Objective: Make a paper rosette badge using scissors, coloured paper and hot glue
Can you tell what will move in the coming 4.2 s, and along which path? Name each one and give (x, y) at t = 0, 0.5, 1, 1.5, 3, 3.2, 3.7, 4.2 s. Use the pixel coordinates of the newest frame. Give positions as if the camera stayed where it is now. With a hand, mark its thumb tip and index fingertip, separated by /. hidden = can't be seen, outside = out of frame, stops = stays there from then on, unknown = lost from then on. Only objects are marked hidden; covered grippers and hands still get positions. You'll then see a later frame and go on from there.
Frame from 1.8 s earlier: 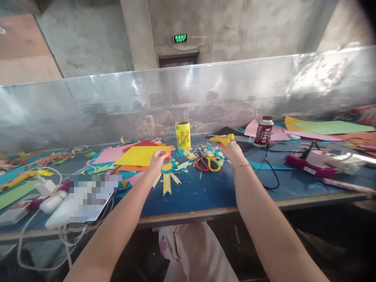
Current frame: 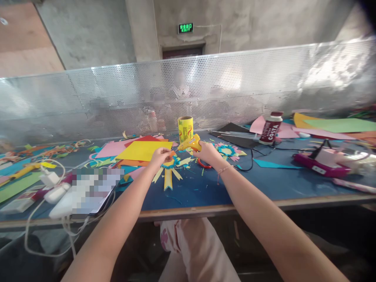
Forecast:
yellow hot glue gun: (192, 143) (192, 143) (213, 146) (213, 150) stops
small orange paper piece: (172, 154) (171, 152) (167, 151) (173, 148) (186, 148) (186, 149) hidden hidden
blue and yellow paper rosette: (170, 162) (170, 162) (170, 162) (170, 162) hidden (172, 158) (171, 146) (170, 147)
left hand: (173, 152)/(170, 152) (172, 151)/(169, 151) (168, 148)/(162, 147) (174, 150)/(169, 147) unknown
right hand: (194, 151)/(197, 150) (192, 151)/(197, 149) (210, 151)/(209, 151) (180, 153)/(182, 151) (183, 149)/(188, 150) (185, 148)/(191, 147) (183, 151)/(186, 149) (180, 153)/(184, 151)

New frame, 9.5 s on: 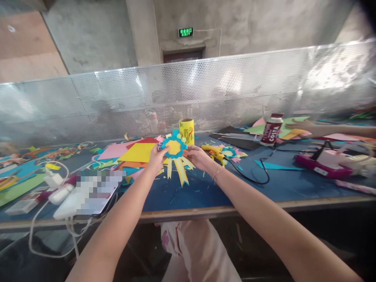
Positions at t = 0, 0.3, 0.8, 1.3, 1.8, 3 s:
blue and yellow paper rosette: (174, 147) (174, 147) (176, 148) (177, 147) (178, 148) (182, 161)
left hand: (170, 147)/(166, 144) (170, 147)/(166, 144) (173, 147)/(169, 144) (174, 150)/(171, 148) (175, 154)/(170, 144) (164, 162)/(158, 160)
right hand: (185, 154)/(187, 148) (187, 152)/(188, 148) (182, 155)/(183, 150) (183, 153)/(185, 149) (183, 153)/(185, 150) (194, 159)/(191, 156)

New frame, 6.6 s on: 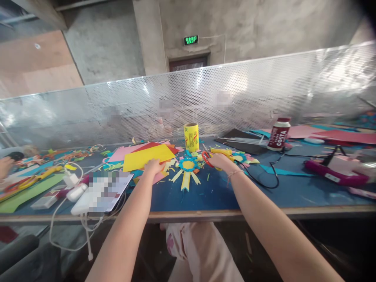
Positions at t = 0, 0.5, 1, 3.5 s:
red-handled scissors: (206, 156) (205, 156) (206, 154) (216, 143)
orange paper sheet: hidden (160, 163) (163, 154) (162, 156)
right hand: (205, 157)/(209, 156) (206, 159)/(207, 157) (202, 157)/(201, 160) (202, 150)/(208, 147)

